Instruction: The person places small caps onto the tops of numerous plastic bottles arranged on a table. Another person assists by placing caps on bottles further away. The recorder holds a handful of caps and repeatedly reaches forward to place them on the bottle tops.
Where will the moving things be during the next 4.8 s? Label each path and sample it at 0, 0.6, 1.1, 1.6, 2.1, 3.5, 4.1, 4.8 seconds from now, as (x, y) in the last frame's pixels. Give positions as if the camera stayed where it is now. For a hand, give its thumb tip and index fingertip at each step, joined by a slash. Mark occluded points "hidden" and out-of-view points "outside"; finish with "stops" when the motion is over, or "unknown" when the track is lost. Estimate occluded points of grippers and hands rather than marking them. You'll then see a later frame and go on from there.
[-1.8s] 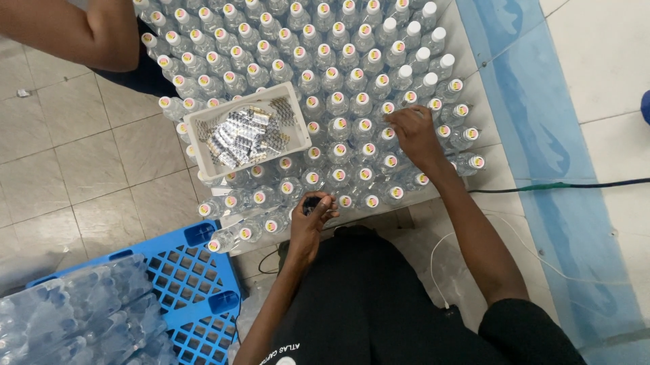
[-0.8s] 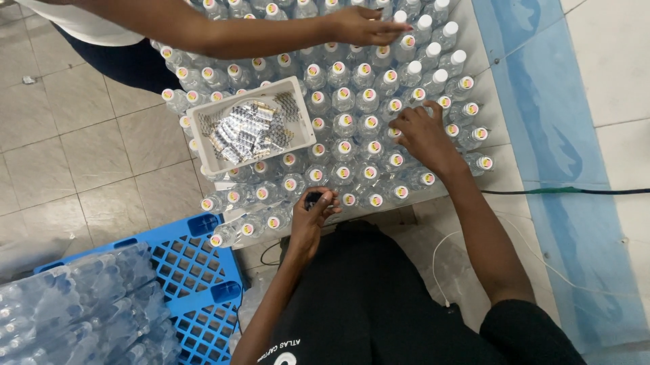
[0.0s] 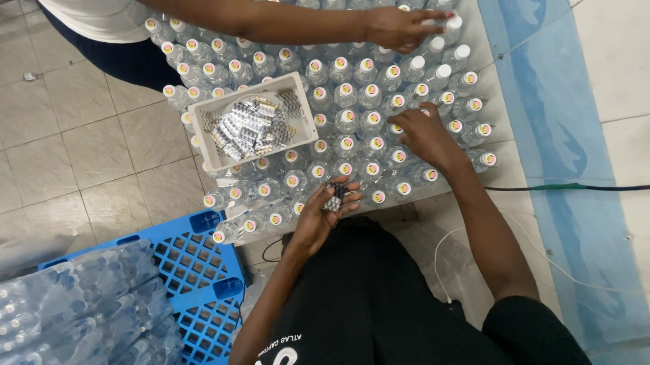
handful of patterned cap seals: (334, 199) (349, 201) (343, 200) (345, 197) (339, 191) (356, 207) (334, 205) (320, 201)
left hand: (331, 192)/(346, 176) (348, 191)/(359, 186) (338, 186)/(351, 172) (336, 185)/(347, 173) (330, 184)/(341, 166) (353, 200)/(365, 188) (340, 194)/(349, 192) (331, 189)/(337, 187)
right hand: (400, 140)/(390, 121) (353, 196)/(350, 180) (346, 193)/(345, 179) (357, 186)/(363, 171) (340, 192)/(341, 191) (362, 199)/(363, 184) (356, 186)/(353, 174) (358, 180)/(360, 167)

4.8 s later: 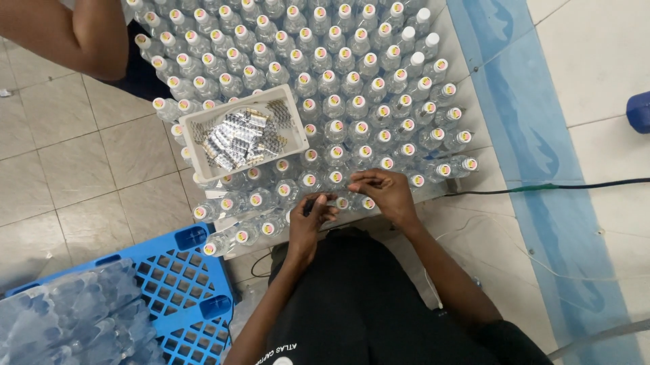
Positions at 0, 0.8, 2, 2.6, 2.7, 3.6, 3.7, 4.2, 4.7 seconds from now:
handful of patterned cap seals: (314, 208) (287, 212) (287, 213) (312, 196) (319, 196) (307, 215) (303, 216) (310, 212) (329, 209)
clear patterned cap seal: (350, 184) (361, 98) (359, 102) hidden hidden hidden hidden hidden hidden
left hand: (324, 195)/(330, 195) (292, 200)/(299, 199) (292, 199)/(299, 199) (319, 184)/(325, 184) (326, 184)/(332, 183) (309, 199)/(318, 196) (304, 199)/(314, 197) (306, 195)/(320, 187) (328, 195)/(336, 179)
right hand: (350, 186)/(352, 174) (363, 98)/(360, 93) (364, 110)/(363, 105) (334, 169)/(336, 152) (329, 186)/(330, 163) (362, 112)/(357, 105) (363, 119)/(359, 114) (371, 134)/(364, 127) (331, 207)/(331, 183)

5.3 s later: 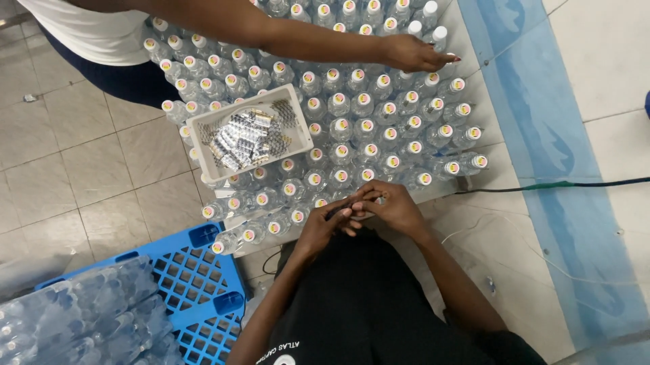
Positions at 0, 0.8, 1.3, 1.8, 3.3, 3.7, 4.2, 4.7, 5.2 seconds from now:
handful of patterned cap seals: (341, 213) (333, 219) (322, 221) (325, 219) (320, 216) (304, 224) (312, 224) (309, 209) (333, 208)
clear patterned cap seal: hidden (374, 137) (372, 148) (371, 150) hidden hidden hidden hidden hidden
clear patterned cap seal: hidden hidden hidden hidden (344, 182) (333, 130) (342, 151) (342, 148) hidden
left hand: (348, 210)/(353, 195) (342, 208)/(350, 202) (331, 211)/(339, 206) (335, 209)/(343, 203) (329, 203)/(337, 202) (309, 209)/(318, 205) (315, 206)/(324, 205) (308, 193)/(319, 186) (333, 192)/(339, 198)
right hand: (355, 204)/(353, 194) (374, 142)/(372, 126) (370, 151)/(370, 142) (375, 159)/(367, 146) (343, 192)/(343, 176) (338, 134)/(328, 122) (344, 155)/(339, 146) (350, 160)/(346, 155) (338, 202)/(332, 183)

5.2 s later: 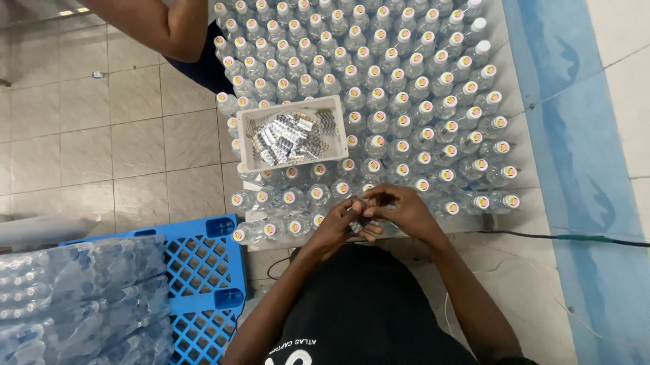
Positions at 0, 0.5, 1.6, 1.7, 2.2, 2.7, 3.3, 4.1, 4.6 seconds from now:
white plastic basket of cap seals: (292, 134) (292, 134) (292, 134) (292, 134) (292, 134) (292, 134) (278, 143) (446, 205) (447, 174)
handful of patterned cap seals: (359, 216) (361, 214) (327, 232) (329, 232) (326, 236) (308, 239) (211, 276) (225, 254) (276, 252)
left hand: (362, 200)/(366, 208) (375, 207)/(375, 204) (334, 216)/(337, 214) (336, 216)/(340, 214) (331, 221)/(334, 218) (312, 226)/(316, 224) (219, 262)/(224, 263) (235, 242)/(243, 244) (283, 236)/(291, 235)
right hand: (365, 211)/(361, 192) (374, 209)/(378, 187) (381, 147)/(380, 135) (381, 148)/(380, 141) (379, 150)/(370, 124) (380, 149)/(370, 128) (324, 148)/(327, 139) (489, 250)/(498, 242) (503, 184)/(508, 177)

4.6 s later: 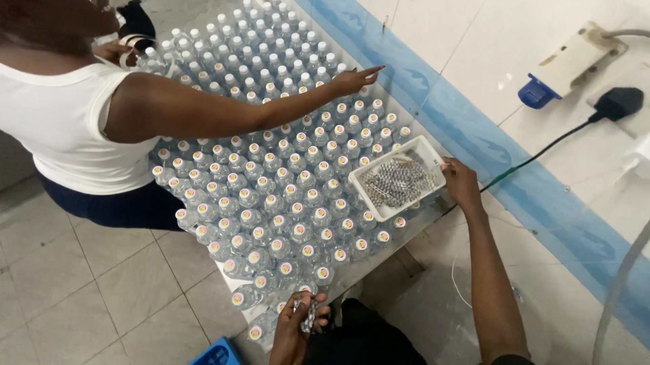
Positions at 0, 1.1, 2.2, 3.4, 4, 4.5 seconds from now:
handful of patterned cap seals: (307, 314) outside (244, 351) (234, 343) (233, 339) (165, 330)
left hand: (306, 295)/(311, 292) (271, 355)/(290, 339) (241, 330)/(257, 314) (229, 326)/(247, 313) (229, 323)/(245, 309) (149, 314)/(172, 293)
right hand: (442, 164)/(441, 158) (273, 354)/(274, 344) (309, 201)/(307, 198) (321, 215)/(319, 211) (326, 220)/(316, 209) (326, 216)/(310, 212)

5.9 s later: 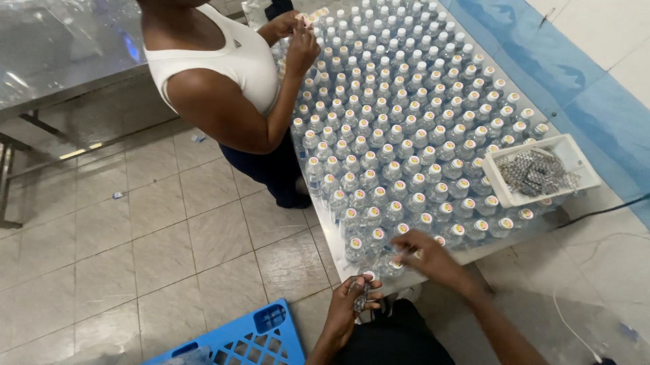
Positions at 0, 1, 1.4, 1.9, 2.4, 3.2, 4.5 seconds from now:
handful of patterned cap seals: (361, 296) (368, 294) (358, 293) (361, 291) (343, 278) (337, 283) (356, 261)
clear patterned cap seal: hidden (425, 196) (418, 186) (422, 193) (418, 183) (420, 182) hidden
left hand: (362, 278)/(371, 276) (375, 279)/(381, 275) (362, 280)/(369, 275) (365, 274)/(372, 274) (347, 260)/(356, 257) (340, 265)/(347, 264) (347, 243)/(364, 236)
right hand: (395, 257)/(390, 244) (421, 201)/(424, 189) (420, 190)/(418, 180) (421, 194)/(421, 189) (414, 186)/(414, 183) (419, 183)/(416, 179) (412, 212)/(409, 196)

